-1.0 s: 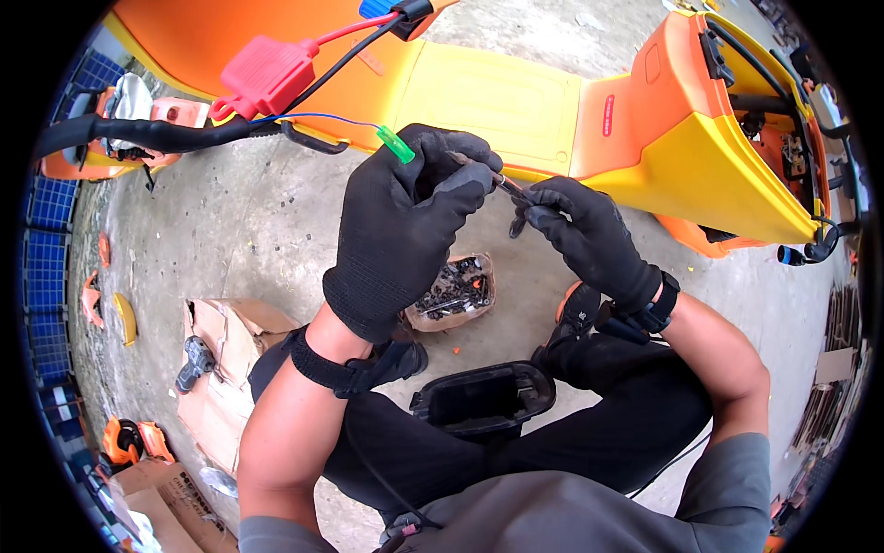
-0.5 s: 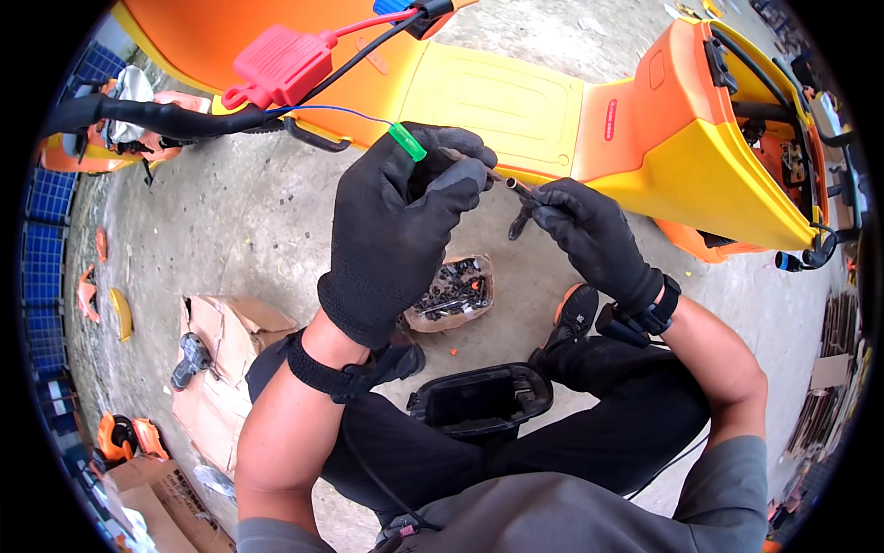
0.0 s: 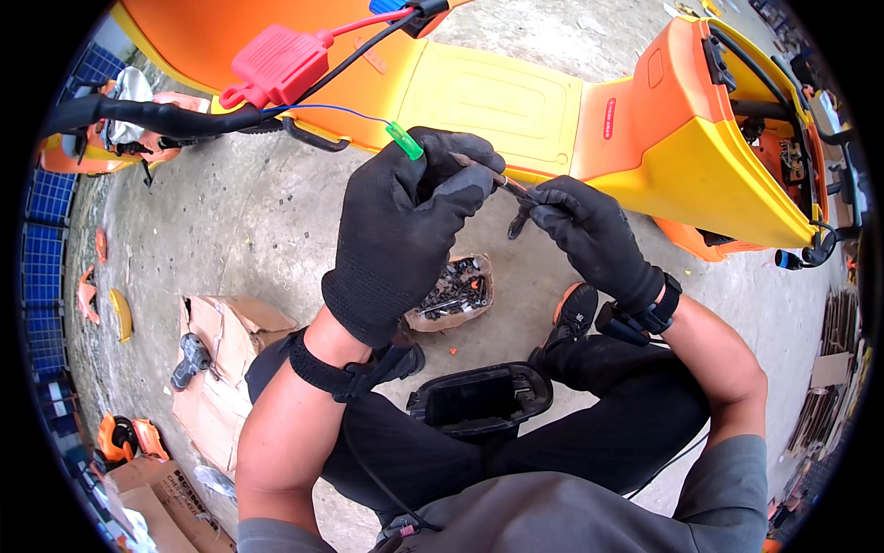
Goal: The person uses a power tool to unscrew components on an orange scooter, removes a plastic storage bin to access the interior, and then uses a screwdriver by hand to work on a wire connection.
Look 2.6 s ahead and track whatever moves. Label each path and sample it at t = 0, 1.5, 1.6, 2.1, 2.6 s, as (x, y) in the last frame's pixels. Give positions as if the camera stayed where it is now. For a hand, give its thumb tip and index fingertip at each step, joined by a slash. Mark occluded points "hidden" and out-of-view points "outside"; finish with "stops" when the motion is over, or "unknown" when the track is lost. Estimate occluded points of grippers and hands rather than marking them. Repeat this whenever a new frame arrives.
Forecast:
thin screwdriver bit: (468, 163) (482, 215) (489, 225) (475, 207) (461, 190)
silver socket bit: (517, 189) (514, 215) (520, 225) (519, 253) (511, 217)
left hand: (480, 174)/(485, 162) (465, 220)/(461, 219) (472, 228)/(466, 225) (482, 253)/(479, 250) (471, 198)/(491, 191)
right hand: (540, 218)/(527, 203) (557, 229)/(559, 221) (558, 237)/(564, 232) (550, 260)/(559, 269) (543, 245)/(525, 246)

